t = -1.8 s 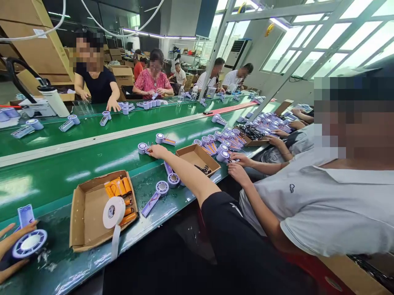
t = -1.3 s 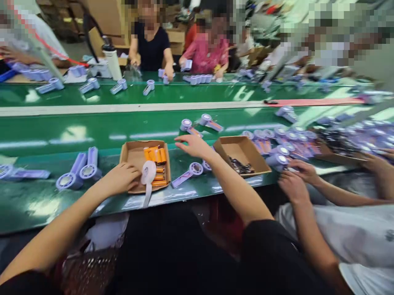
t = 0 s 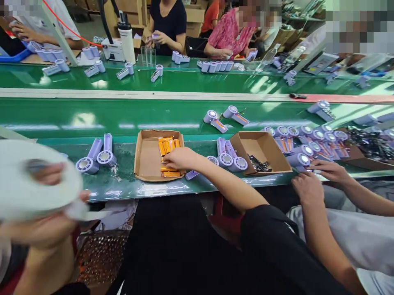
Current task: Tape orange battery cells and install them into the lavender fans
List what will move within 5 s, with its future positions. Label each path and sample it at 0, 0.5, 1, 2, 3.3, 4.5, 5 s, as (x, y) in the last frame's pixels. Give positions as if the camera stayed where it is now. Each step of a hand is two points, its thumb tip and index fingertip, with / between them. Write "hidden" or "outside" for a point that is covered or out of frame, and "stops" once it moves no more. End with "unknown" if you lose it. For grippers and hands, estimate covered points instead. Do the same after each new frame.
white tape roll: hidden (146, 169) (146, 172) (156, 167) (160, 157) (160, 157) (160, 149)
lavender handheld fan: (106, 153) (106, 153) (106, 153) (106, 153) (139, 115) (153, 112) (168, 120)
orange battery cell: hidden (165, 163) (167, 148) (183, 163) (239, 117) (165, 116) (175, 123)
right hand: (167, 163)/(167, 162) (163, 167)/(161, 167) (167, 154)/(166, 147) (173, 177)/(168, 164) (226, 136)/(245, 121) (170, 124)/(166, 120) (163, 185)/(168, 192)

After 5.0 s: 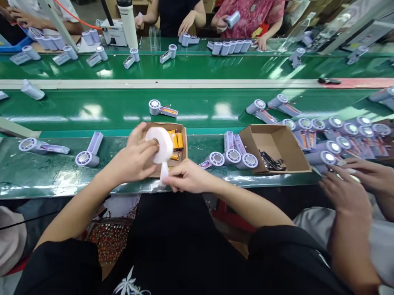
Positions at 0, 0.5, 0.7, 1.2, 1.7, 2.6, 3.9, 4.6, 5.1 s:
white tape roll: (159, 145) (141, 155) (142, 161) (153, 170) (161, 168) (154, 161) (154, 161) (154, 161) (151, 153)
lavender handheld fan: (89, 153) (89, 153) (89, 153) (89, 153) (89, 153) (126, 117) (152, 116) (172, 116) (172, 116)
orange battery cell: hidden (165, 153) (167, 154) (170, 165) (190, 165) (237, 130) (161, 111) (181, 118) (181, 118)
left hand: (154, 160)/(159, 151) (136, 170)/(143, 160) (137, 176)/(146, 167) (146, 180)/(161, 178) (167, 187)/(173, 180) (124, 131)/(125, 125) (155, 111)/(156, 112) (159, 130)/(158, 127) (150, 167)/(158, 160)
right hand: (160, 184)/(166, 190) (166, 156)/(164, 153) (166, 151)/(165, 150) (169, 172)/(164, 163) (188, 159)/(183, 149) (230, 136)/(249, 121) (163, 117)/(159, 111) (175, 122)/(169, 119) (165, 169)/(167, 171)

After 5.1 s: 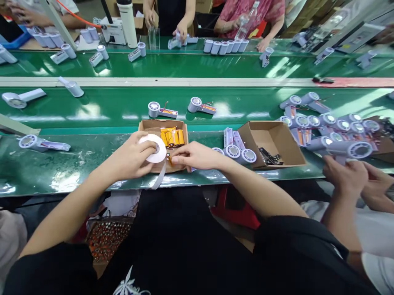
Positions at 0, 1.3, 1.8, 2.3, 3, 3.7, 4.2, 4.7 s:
white tape roll: (152, 148) (127, 173) (140, 168) (111, 171) stops
lavender handheld fan: (39, 144) (39, 144) (39, 144) (39, 144) (144, 114) (146, 111) (152, 104) (155, 102)
lavender handheld fan: (72, 88) (72, 88) (72, 88) (72, 88) (72, 88) (72, 88) (93, 80) (64, 88)
lavender handheld fan: (22, 98) (22, 98) (22, 98) (22, 98) (22, 98) (22, 98) (22, 98) (68, 92)
orange battery cell: hidden (164, 155) (168, 155) (203, 150) (180, 99) (150, 108) (160, 108) (162, 107)
left hand: (151, 162)/(159, 155) (120, 186)/(134, 177) (144, 179)/(150, 169) (66, 157)/(67, 152) (138, 118)/(140, 118) (151, 109)/(151, 111) (119, 92)/(101, 83) (70, 94)/(63, 98)
right hand: (166, 163)/(168, 165) (161, 148)/(153, 142) (161, 157)/(163, 143) (204, 153)/(212, 139) (184, 112)/(192, 96) (150, 120)/(150, 118) (165, 117)/(165, 117) (171, 118)/(169, 118)

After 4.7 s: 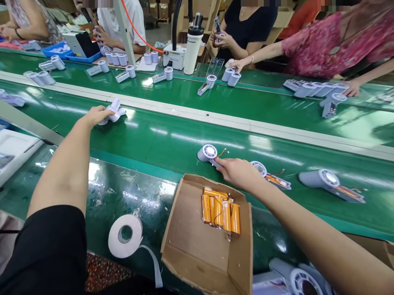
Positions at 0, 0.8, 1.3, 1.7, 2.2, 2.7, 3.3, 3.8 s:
white tape roll: (125, 235) (125, 235) (135, 245) (76, 212) (157, 226) (170, 251) (177, 248) (180, 269)
lavender handheld fan: (211, 155) (264, 217) stops
lavender handheld fan: (113, 107) (112, 185) stops
lavender handheld fan: (114, 116) (124, 204) stops
orange battery cell: (220, 166) (286, 237) stops
orange battery cell: hidden hidden hidden (210, 204) (205, 209) outside (234, 294) outside
left hand: (117, 111)/(110, 112) (117, 224)/(126, 199) (129, 270)/(138, 270) (99, 249)/(86, 249) (148, 256)/(158, 261) (156, 274)/(173, 282) (161, 270)/(185, 278) outside
right hand: (219, 168)/(214, 163) (231, 171)/(227, 160) outside (195, 237)/(191, 218) (197, 194)/(193, 197) outside/(207, 267) outside/(212, 257) outside/(238, 249)

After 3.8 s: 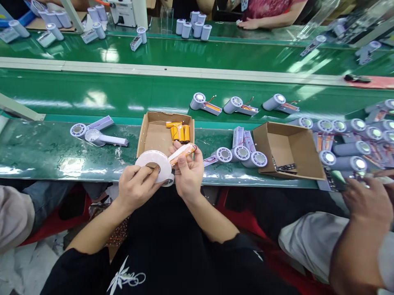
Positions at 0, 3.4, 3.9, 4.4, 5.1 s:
white tape roll: (153, 168) hidden hidden hidden (112, 165)
lavender handheld fan: (103, 138) hidden hidden (197, 93) (173, 102)
orange battery cell: (182, 153) hidden (174, 211) (219, 62) (186, 94)

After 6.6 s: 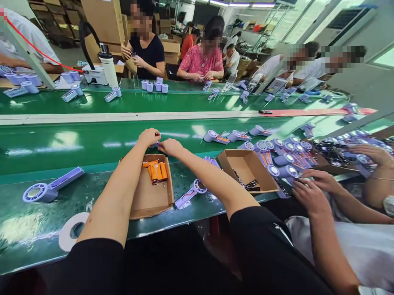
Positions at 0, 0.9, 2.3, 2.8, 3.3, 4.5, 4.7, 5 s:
white tape roll: (75, 231) (75, 231) (82, 228) (100, 230) (120, 225) (80, 226) stops
lavender handheld fan: (49, 188) (49, 188) (49, 188) (49, 188) (49, 188) (61, 181) (87, 163) (125, 150)
lavender handheld fan: (157, 145) (167, 145) (158, 169) stops
orange battery cell: (164, 143) (172, 145) (165, 174) stops
orange battery cell: hidden hidden (154, 172) (148, 174) (141, 205) (195, 183) (193, 176) (149, 144)
left hand: (161, 138)/(161, 138) (166, 134)/(168, 130) (86, 242)/(85, 238) (100, 240)/(103, 238) (110, 238)/(128, 230) (66, 193)/(64, 188) (93, 169)/(95, 167) (122, 153)/(123, 153)
right hand: (160, 147)/(161, 146) (167, 140)/(171, 142) (158, 179)/(153, 177) (139, 164)/(142, 171) (139, 213)/(140, 218) (194, 189)/(200, 176) (191, 179)/(198, 166) (143, 145)/(145, 134)

